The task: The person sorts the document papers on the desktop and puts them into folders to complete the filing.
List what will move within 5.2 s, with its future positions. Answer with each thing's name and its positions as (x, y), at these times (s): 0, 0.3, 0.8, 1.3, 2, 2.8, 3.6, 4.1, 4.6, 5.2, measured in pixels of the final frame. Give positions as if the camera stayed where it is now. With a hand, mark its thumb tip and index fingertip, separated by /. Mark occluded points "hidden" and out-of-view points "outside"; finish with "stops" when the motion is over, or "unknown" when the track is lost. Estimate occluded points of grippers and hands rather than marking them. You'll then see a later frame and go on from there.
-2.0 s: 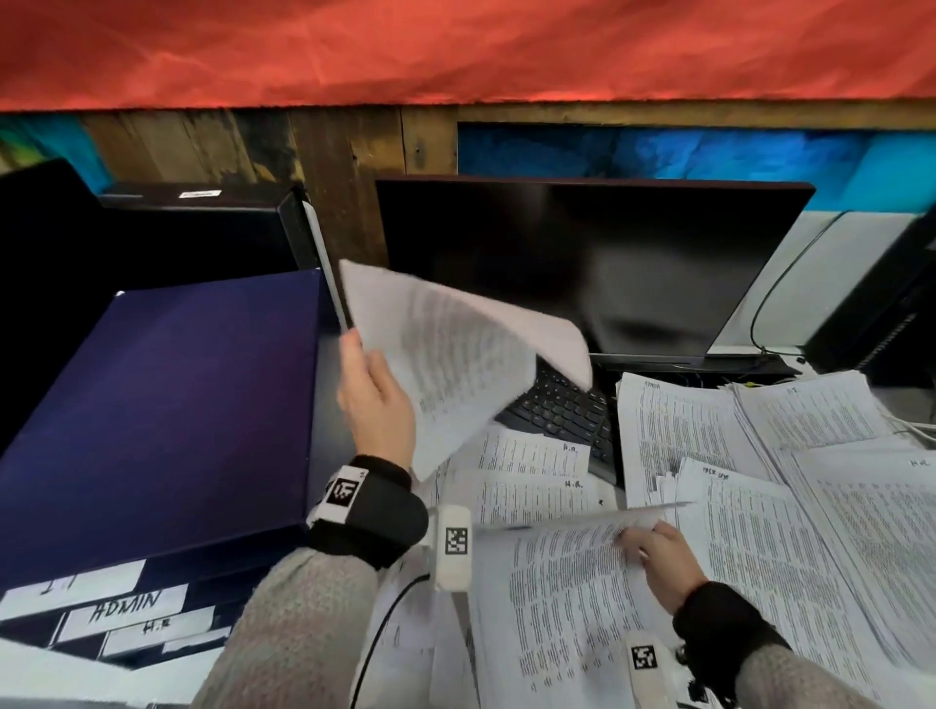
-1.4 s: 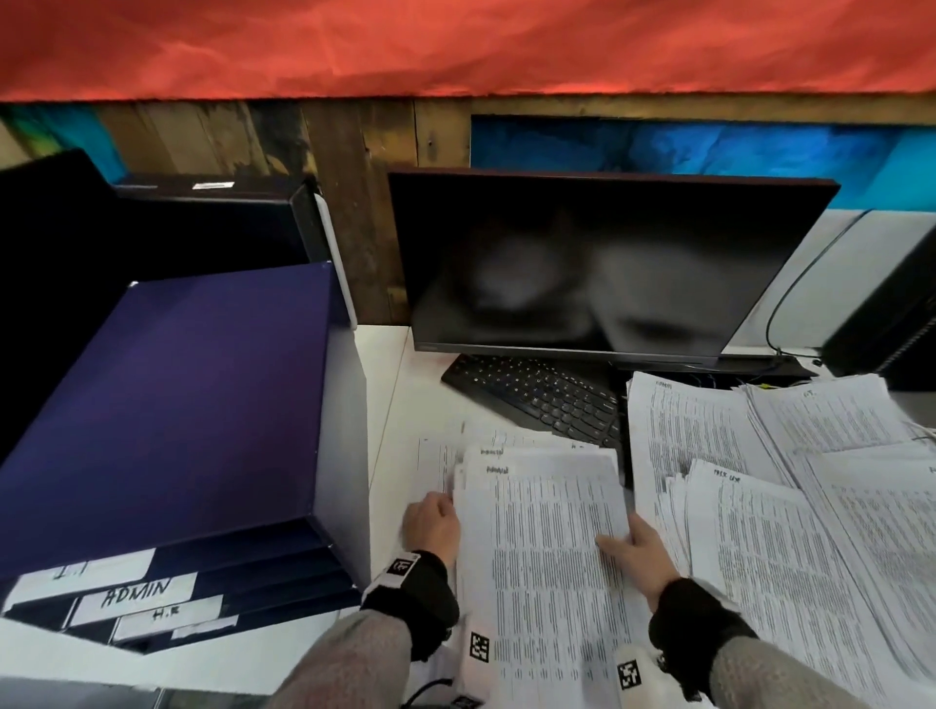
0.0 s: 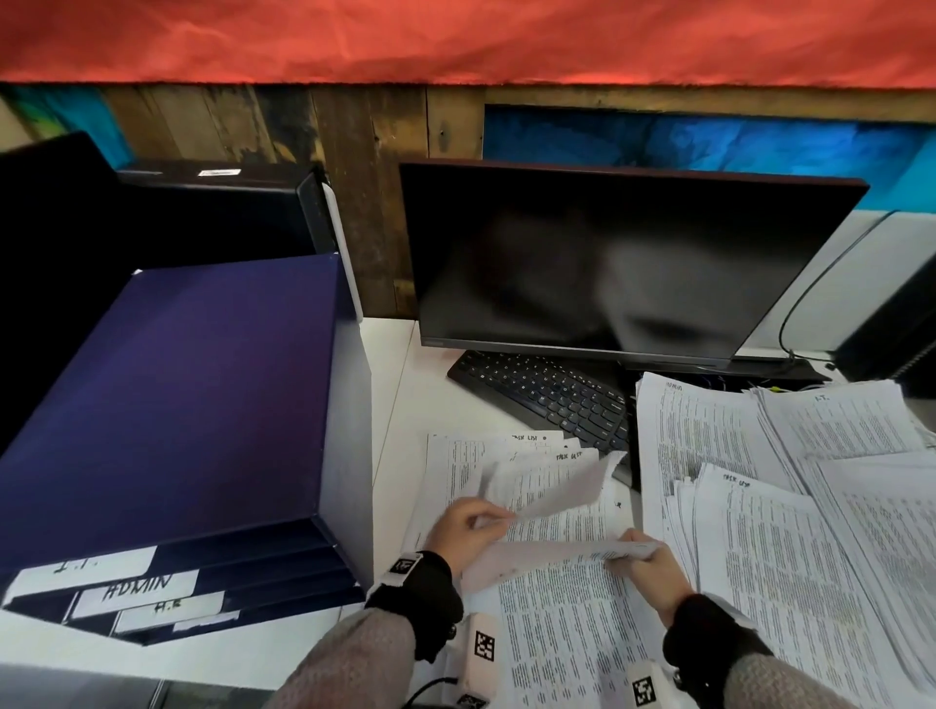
printed sheets marked Admin: (563, 621) (569, 630) (567, 629) (554, 612) (560, 637) (548, 579) (539, 439) (527, 416) (587, 415) (606, 385)
printed sheets marked H.R.: (553, 490) (569, 513) (548, 512) (542, 503) (543, 501) (531, 583) stops
stack of Task List papers: (782, 570) (782, 570) (782, 570) (782, 570) (782, 570) (782, 570) (782, 570) (782, 570) (782, 602) (805, 607)
left hand: (511, 529)/(519, 521) (509, 545)/(525, 516) (497, 543)/(477, 510) (474, 521)/(470, 511) (477, 534)/(497, 513) (432, 446)/(450, 452) (473, 437)/(451, 411) (458, 437)/(450, 421) (521, 428)/(525, 407) (550, 421)/(548, 391)
right hand: (613, 571)/(624, 566) (603, 565)/(606, 567) (604, 566)/(611, 566) (597, 566)/(588, 555) (600, 562)/(600, 564) (606, 526)/(596, 506) (589, 434)/(609, 418) (581, 449)/(599, 424) (732, 507)/(708, 469) (736, 515)/(719, 511)

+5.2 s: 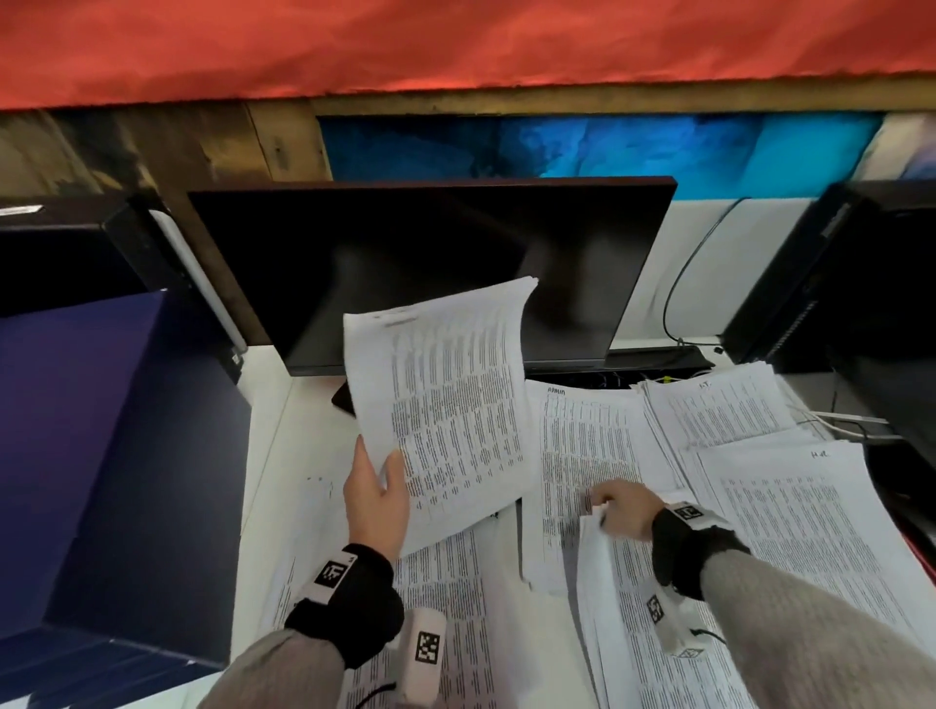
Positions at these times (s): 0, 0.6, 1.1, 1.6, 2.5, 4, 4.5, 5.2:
printed sheets marked Admin: (443, 409) (583, 470) (590, 444) stops
printed sheets marked H.R.: (446, 599) (446, 599) (446, 599) (428, 601) (416, 602) (428, 587) (410, 612) (390, 604)
stack of Task List papers: (658, 614) (681, 610) (634, 593) (637, 609) stops
left hand: (396, 452)/(389, 421) (522, 492)/(517, 477) (457, 504)/(470, 494) (356, 548)/(357, 534) (324, 520)/(323, 522) (341, 572)/(344, 549) (297, 563)/(305, 535) (269, 572)/(270, 549)
right hand: (611, 520)/(591, 518) (670, 521)/(650, 513) (593, 523)/(573, 477) (468, 587)/(472, 561) (451, 574)/(464, 583) (434, 586)/(443, 554) (498, 557)/(494, 527) (397, 569)/(411, 590)

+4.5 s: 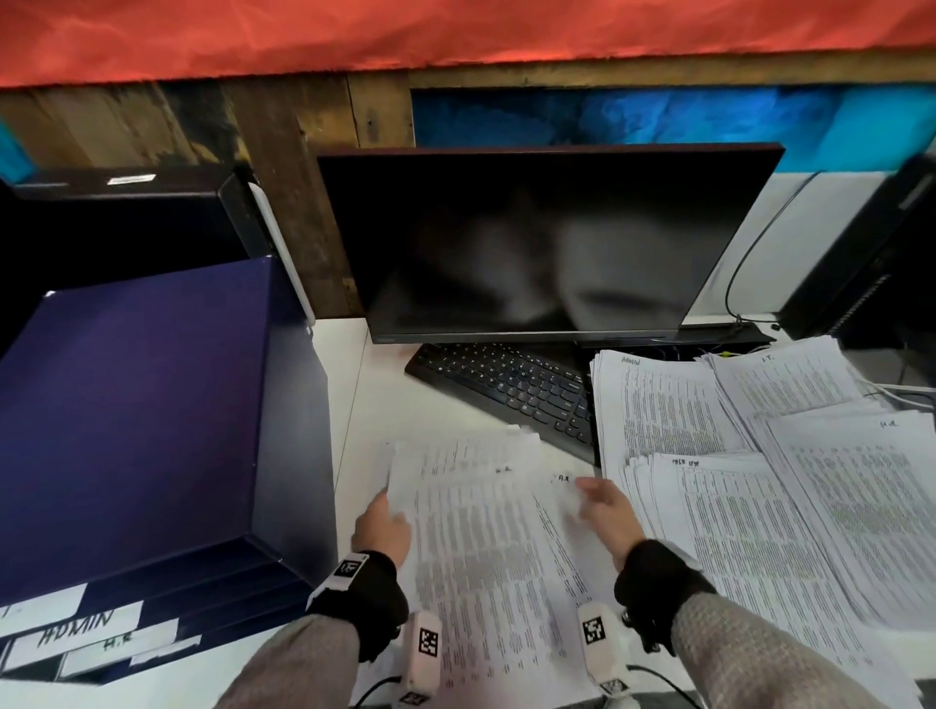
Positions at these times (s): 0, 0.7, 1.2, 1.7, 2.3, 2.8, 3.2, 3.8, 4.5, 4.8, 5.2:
printed sheets marked H.R.: (483, 570) (469, 560) (469, 554) (544, 458) (495, 557) (559, 578) (550, 580) (502, 392) (501, 402) (511, 406) (558, 410)
left hand: (395, 515)/(396, 492) (371, 522)/(367, 503) (369, 524)/(365, 505) (382, 514)/(376, 499) (422, 529)/(424, 494) (411, 502)/(400, 467) (425, 528)/(420, 514) (424, 422)/(416, 408) (459, 449)/(447, 430) (468, 444)/(452, 432) (503, 442)/(493, 431)
right hand: (585, 513)/(577, 486) (508, 514)/(527, 532) (572, 427)/(572, 439) (652, 378)/(648, 375) (532, 499)/(560, 463) (592, 521)/(594, 524) (578, 525)/(574, 513) (536, 406)/(545, 377) (551, 446)/(549, 429) (550, 443)/(554, 423) (626, 429)/(620, 420)

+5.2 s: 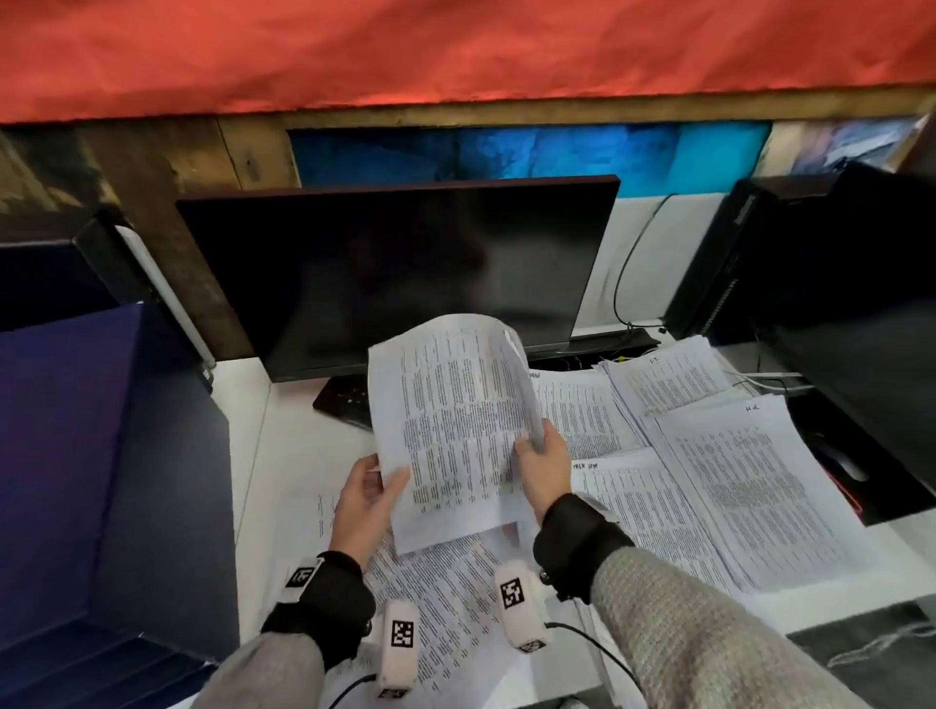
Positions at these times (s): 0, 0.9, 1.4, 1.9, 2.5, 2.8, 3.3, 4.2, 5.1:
printed sheets marked H.R.: (453, 431) (742, 461) (726, 481) stops
printed sheets marked Task List: (446, 599) (446, 599) (427, 585) (407, 600) (405, 598) (401, 608) (412, 615) (430, 615) (438, 630)
printed sheet marked I.T.: hidden hidden hidden hidden (378, 499) (378, 499) (378, 499) (378, 499) (390, 524)
left hand: (402, 469)/(395, 459) (410, 540)/(400, 512) (360, 538)/(347, 516) (340, 512)/(347, 498) (343, 538)/(353, 533) (344, 549)/(349, 546) (341, 544)/(342, 543) (336, 525)/(333, 507) (349, 550)/(333, 555)
right hand: (521, 442)/(515, 433) (776, 447)/(800, 421) (482, 543)/(484, 506) (448, 542)/(442, 535) (451, 549)/(445, 539) (445, 553)/(444, 547) (445, 553)/(461, 522) (477, 557)/(469, 539) (482, 560)/(485, 559)

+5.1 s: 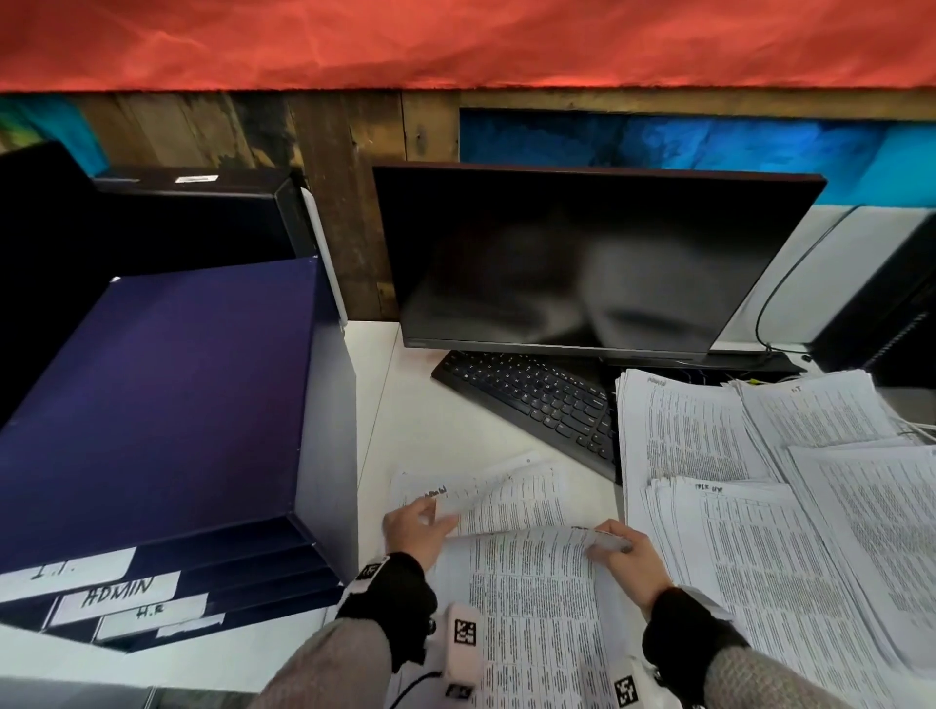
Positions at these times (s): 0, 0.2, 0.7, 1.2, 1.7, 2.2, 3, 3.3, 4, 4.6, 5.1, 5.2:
printed sheets marked Task List: (526, 614) (531, 606) (533, 616) (527, 614) (516, 576) (541, 545) (534, 592) (519, 596) (528, 591) (518, 599) stops
printed sheet marked I.T.: (512, 500) (514, 493) (520, 504) (518, 502) (501, 472) (503, 421) (494, 497) stops
left hand: (460, 516)/(446, 517) (466, 515)/(457, 516) (463, 524)/(457, 525) (472, 526)/(458, 531) (466, 496)/(461, 496) (461, 460)/(462, 448) (451, 532)/(433, 509) (441, 508)/(405, 478) (444, 511)/(457, 474) (433, 506)/(440, 501) (455, 483)/(452, 508) (459, 490)/(452, 510)
right hand: (587, 558)/(593, 557) (578, 553)/(586, 535) (580, 563)/(583, 558) (570, 557)/(579, 554) (561, 517)/(558, 511) (598, 479)/(588, 468) (571, 536)/(564, 528) (567, 548)/(559, 534) (564, 544)/(557, 532) (564, 546)/(560, 533) (560, 544)/(553, 530) (560, 545)/(551, 532)

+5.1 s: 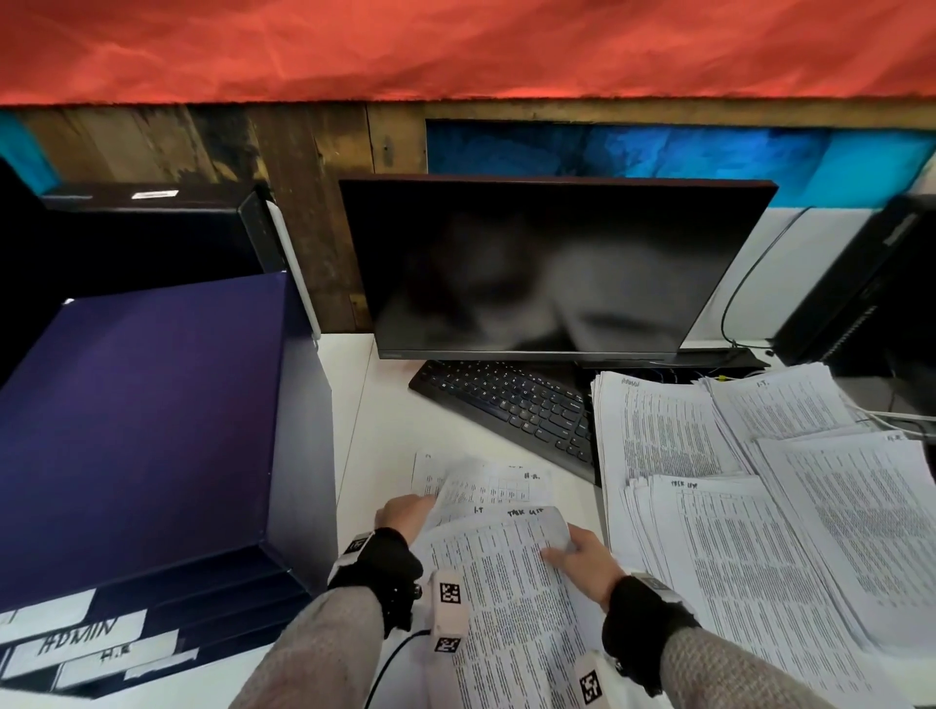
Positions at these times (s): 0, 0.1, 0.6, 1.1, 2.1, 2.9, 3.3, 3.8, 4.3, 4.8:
printed sheets marked Task List: (509, 607) (509, 606) (504, 604) (511, 461) (492, 437) (626, 440) (727, 583) (737, 582) stops
printed sheet marked I.T.: (480, 512) (480, 512) (480, 512) (480, 512) (480, 512) (480, 512) (480, 512) (494, 612) (492, 612) (500, 609)
left hand: (436, 495)/(434, 521) (440, 502)/(435, 522) (429, 442)/(438, 421) (397, 378)/(434, 359) (433, 467)/(405, 429) (456, 513)/(444, 492) (466, 562)/(430, 475) (452, 527)/(443, 534) (454, 530)/(445, 519) (457, 523)/(450, 524)
right hand: (544, 550)/(536, 537) (543, 551)/(534, 538) (540, 545)/(531, 532) (589, 408)/(575, 393) (522, 457)/(533, 425) (688, 459)/(687, 442) (782, 559)/(834, 535) (546, 549)/(556, 529) (540, 562)/(554, 536) (542, 548)/(552, 542)

